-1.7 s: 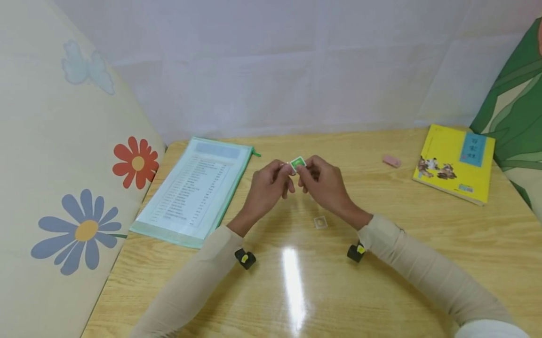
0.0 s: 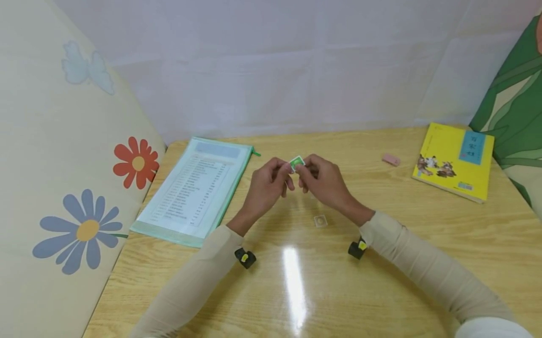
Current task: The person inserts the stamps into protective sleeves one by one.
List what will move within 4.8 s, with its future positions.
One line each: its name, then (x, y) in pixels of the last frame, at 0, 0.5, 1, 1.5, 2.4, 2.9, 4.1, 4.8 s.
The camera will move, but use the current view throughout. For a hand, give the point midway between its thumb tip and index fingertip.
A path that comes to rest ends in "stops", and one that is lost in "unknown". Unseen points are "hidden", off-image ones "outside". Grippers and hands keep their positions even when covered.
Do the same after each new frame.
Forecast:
green postage stamp: (296, 163) (297, 163) (296, 164) (294, 164) (290, 168) (288, 170) (295, 179) (294, 194)
clear protective sleeve: (286, 168) (286, 168) (286, 167) (283, 165) (286, 167) (286, 169) (294, 179) (293, 194)
left hand: (274, 169) (275, 169) (274, 170) (273, 169) (274, 171) (275, 172) (273, 179) (268, 195)
right hand: (280, 170) (280, 169) (281, 171) (283, 167) (279, 167) (278, 170) (279, 174) (277, 186)

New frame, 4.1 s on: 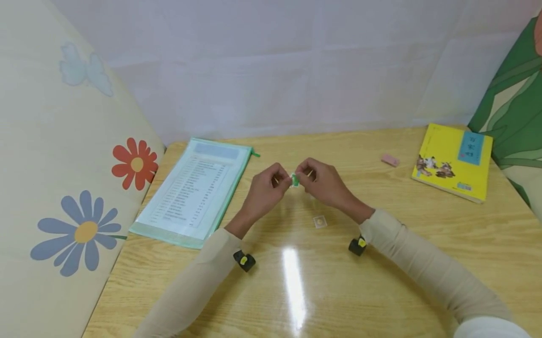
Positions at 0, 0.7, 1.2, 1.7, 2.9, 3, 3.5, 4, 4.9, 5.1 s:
green postage stamp: (294, 180) (293, 195) (296, 197) hidden hidden hidden hidden hidden hidden hidden
clear protective sleeve: (293, 180) (292, 195) (296, 197) hidden hidden hidden hidden hidden hidden hidden
pale tan postage stamp: (319, 222) (319, 222) (319, 222) (319, 223) (318, 190) (319, 185) (318, 175) (313, 179) (307, 181) (307, 180)
left hand: (273, 179) (267, 196) (283, 189) (297, 190) (292, 184) (292, 186) stops
right hand: (279, 174) (276, 187) (299, 212) (301, 222) (300, 187) (301, 181) (299, 173) (295, 178) stops

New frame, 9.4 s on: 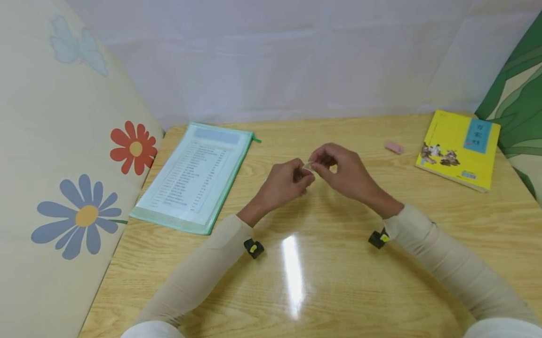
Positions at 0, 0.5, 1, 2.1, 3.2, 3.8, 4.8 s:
pale tan postage stamp: (308, 167) (308, 169) (308, 169) (312, 170) (315, 160) stops
left hand: (294, 177) (292, 179) (294, 178) (295, 178) (293, 167) (292, 164) (291, 162)

